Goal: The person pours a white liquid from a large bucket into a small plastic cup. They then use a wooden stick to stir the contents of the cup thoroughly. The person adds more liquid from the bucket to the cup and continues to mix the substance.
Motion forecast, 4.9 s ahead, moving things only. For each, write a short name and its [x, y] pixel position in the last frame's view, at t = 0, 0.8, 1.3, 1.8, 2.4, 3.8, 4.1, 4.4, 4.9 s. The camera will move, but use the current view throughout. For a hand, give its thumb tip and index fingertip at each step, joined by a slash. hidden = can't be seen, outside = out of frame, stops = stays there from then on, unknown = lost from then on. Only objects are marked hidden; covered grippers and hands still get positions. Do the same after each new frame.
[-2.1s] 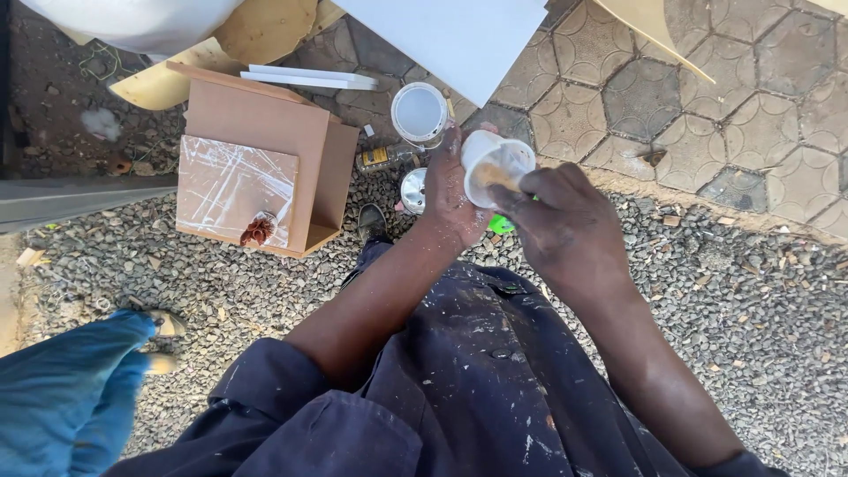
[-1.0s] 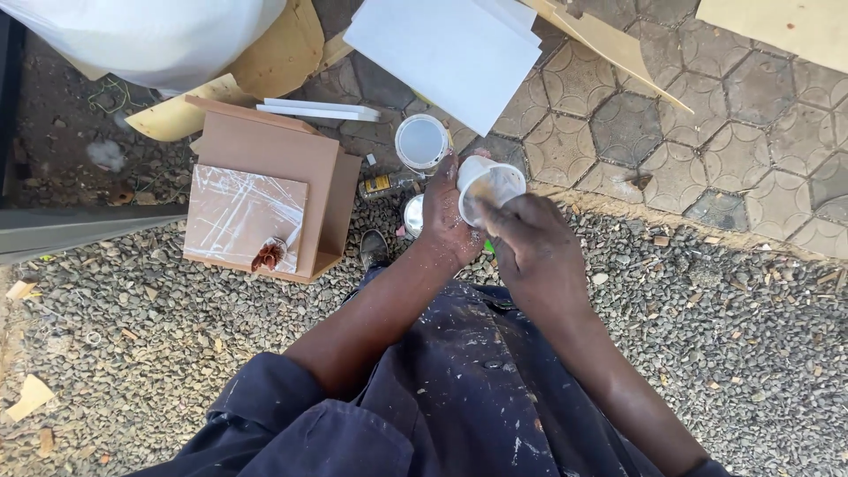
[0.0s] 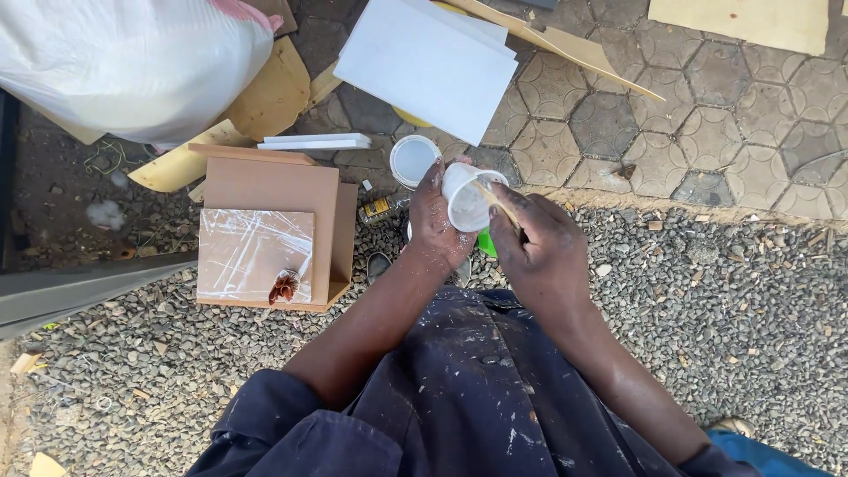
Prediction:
small white plastic cup: [474, 197] [469, 210] [457, 209] [454, 216] [445, 216] [429, 195] [423, 200] [415, 199] [413, 202]
flat wooden stirring stick: [500, 204] [472, 205] [456, 208] [442, 236] [431, 230] [386, 214] [405, 197] [380, 216] [391, 220]
left hand: [442, 166]/[466, 168] [435, 177]/[463, 178] [427, 179]/[454, 181] [419, 183]/[444, 183] [410, 183]/[437, 186] [391, 166]/[423, 164] [384, 165]/[418, 167] [384, 170]/[425, 169] [377, 171]/[407, 169]
right hand: [498, 209]/[489, 187] [480, 225]/[467, 216] [470, 232]/[460, 226] [447, 240]/[439, 225] [443, 242]/[432, 223] [396, 222]/[394, 215] [405, 214]/[396, 205] [399, 231]/[383, 227] [379, 227]/[387, 209]

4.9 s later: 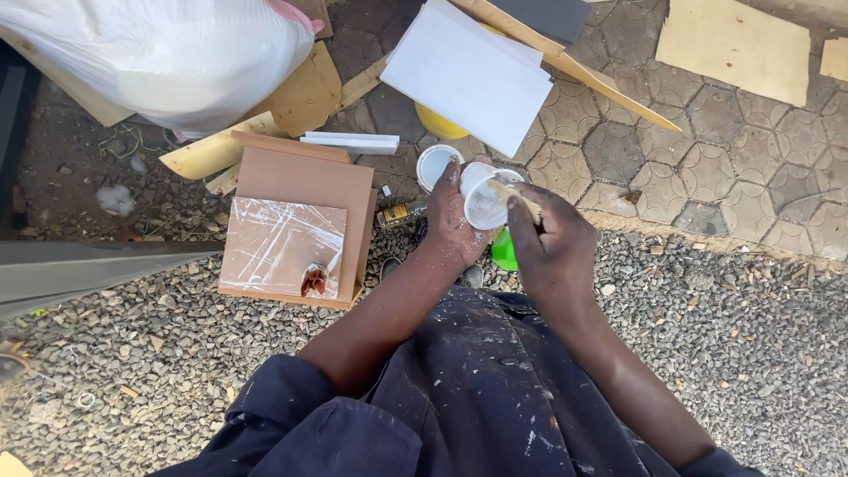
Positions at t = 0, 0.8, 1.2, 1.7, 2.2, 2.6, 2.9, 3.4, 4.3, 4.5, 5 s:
small white plastic cup: [492, 196] [512, 205] [557, 219] [590, 233] [590, 222] [582, 217] [552, 206] [514, 184] [495, 168] [488, 162] [487, 145]
flat wooden stirring stick: [514, 199] [520, 230] [608, 232] [628, 265] [652, 264] [648, 251] [583, 238] [560, 188] [498, 172] [512, 153] [509, 137]
left hand: [459, 164]/[489, 164] [474, 177]/[503, 177] [519, 204]/[548, 200] [551, 213]/[579, 211] [556, 205]/[574, 202] [546, 196]/[569, 196] [510, 179]/[541, 183] [478, 153]/[510, 155] [475, 142]/[494, 139] [454, 131]/[484, 137] [463, 127]/[478, 128]
right hand: [507, 203]/[506, 190] [538, 238]/[522, 228] [616, 244]/[604, 229] [657, 278]/[633, 268] [673, 274]/[656, 268] [656, 257]/[646, 245] [606, 249]/[590, 244] [563, 194]/[550, 177] [515, 180]/[498, 172] [516, 169]/[508, 158] [530, 143]/[534, 106]

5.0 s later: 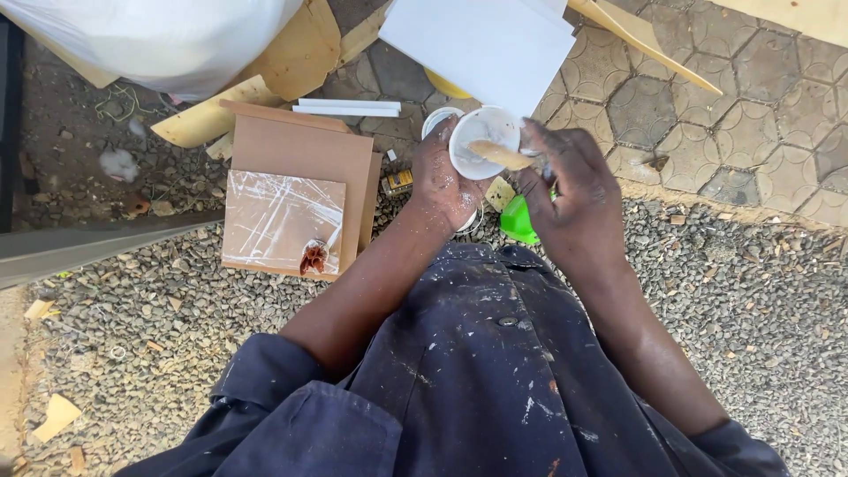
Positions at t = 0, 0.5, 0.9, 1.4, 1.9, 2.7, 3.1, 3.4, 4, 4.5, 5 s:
small white plastic cup: [485, 142] [529, 171] [501, 224] [454, 207] [424, 173] [404, 175] [424, 178] [433, 177] [439, 178] stops
flat wooden stirring stick: [501, 156] [549, 169] [511, 219] [445, 203] [416, 174] [398, 179] [419, 181] [427, 181] [433, 182] hidden hidden
open purple paint bucket with white rim: [440, 125] [440, 125] [440, 125] [440, 125] [452, 134] [456, 153] [456, 170] [465, 169] [474, 167] stops
left hand: [458, 120]/[475, 122] [489, 152]/[501, 145] [487, 225]/[480, 226] [448, 209]/[446, 214] [421, 179]/[420, 186] [405, 184]/[404, 187] [424, 186]/[425, 189] [433, 185]/[433, 188] stops
right hand: [525, 164]/[531, 120] [549, 177]/[548, 160] [518, 224]/[516, 210] [481, 194]/[480, 195] [458, 159]/[470, 153] [482, 167]/[494, 156] [487, 191]/[508, 173] [495, 192]/[519, 173] [503, 194]/[528, 170] stops

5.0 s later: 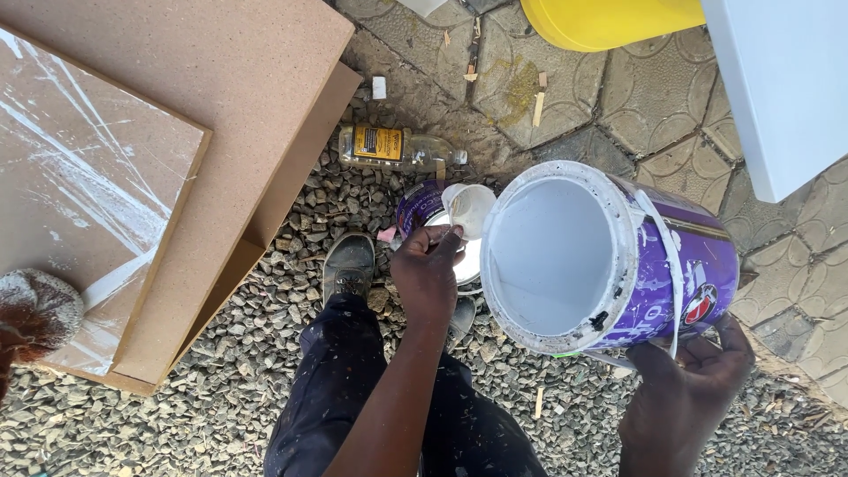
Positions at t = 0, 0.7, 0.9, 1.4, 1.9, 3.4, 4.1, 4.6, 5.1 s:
small white plastic cup: [470, 211] [456, 202] [441, 192] [428, 192] [427, 181] [487, 196] [461, 264] [465, 263] [463, 256]
flat wooden stirring stick: hidden [437, 196] [423, 187] [412, 187] [423, 156] [475, 173] [487, 261] [491, 262] [480, 271]
open purple paint bucket with white rim: [606, 260] [565, 247] [554, 238] [545, 235] [547, 214] [564, 102] stops
left hand: [457, 229]/[458, 231] [443, 222]/[443, 224] [429, 212]/[431, 218] [417, 211]/[419, 215] [417, 202]/[412, 205] [448, 202]/[449, 202] [439, 221]/[458, 226] [438, 215]/[459, 226] [435, 209]/[472, 217]
right hand: [632, 348]/[717, 314] [601, 319]/[646, 283] [589, 302]/[635, 269] [578, 290]/[627, 255] [583, 260]/[594, 234] [519, 200]/[500, 172] [484, 281]/[489, 253] [495, 284]/[493, 278] [488, 291]/[476, 287]

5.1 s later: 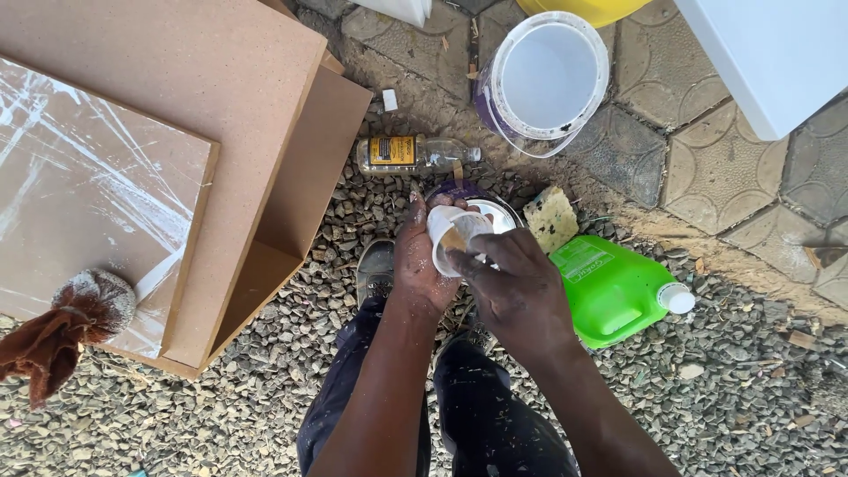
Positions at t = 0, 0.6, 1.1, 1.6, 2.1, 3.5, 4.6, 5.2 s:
flat wooden stirring stick: [456, 244] [470, 233] [452, 250] [462, 253] [458, 259] hidden hidden hidden
left hand: [427, 198]/[461, 200] [429, 209]/[463, 197] [412, 211]/[444, 194] [414, 201]/[459, 193] [398, 209]/[442, 202] unknown
right hand: [467, 263]/[453, 259] [476, 250]/[469, 243] [465, 271]/[457, 268] [468, 262]/[464, 255] [478, 285]/[461, 279] unknown

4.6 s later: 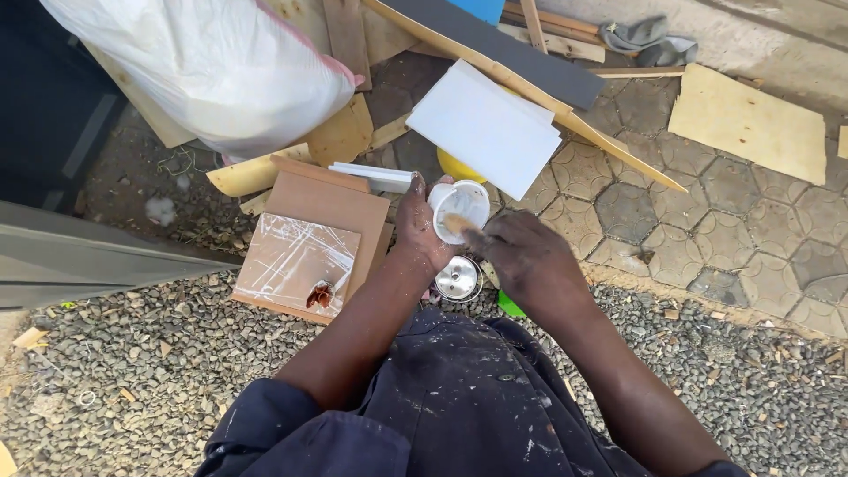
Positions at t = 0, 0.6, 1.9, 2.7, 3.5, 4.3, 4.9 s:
flat wooden stirring stick: [458, 224] [486, 227] [477, 213] [466, 208] [455, 214] [462, 201] [451, 198]
left hand: [419, 177]/[455, 183] [410, 175]/[445, 179] [425, 175]/[459, 182] [423, 175]/[456, 182] [410, 176]/[446, 178] [430, 171]/[460, 175] [421, 175]/[467, 168]
right hand: [489, 249]/[467, 241] [488, 231]/[481, 217] [487, 229]/[480, 227] [479, 229]/[474, 226] [471, 232]/[459, 229] [478, 218]/[466, 211] [470, 217]/[453, 207]

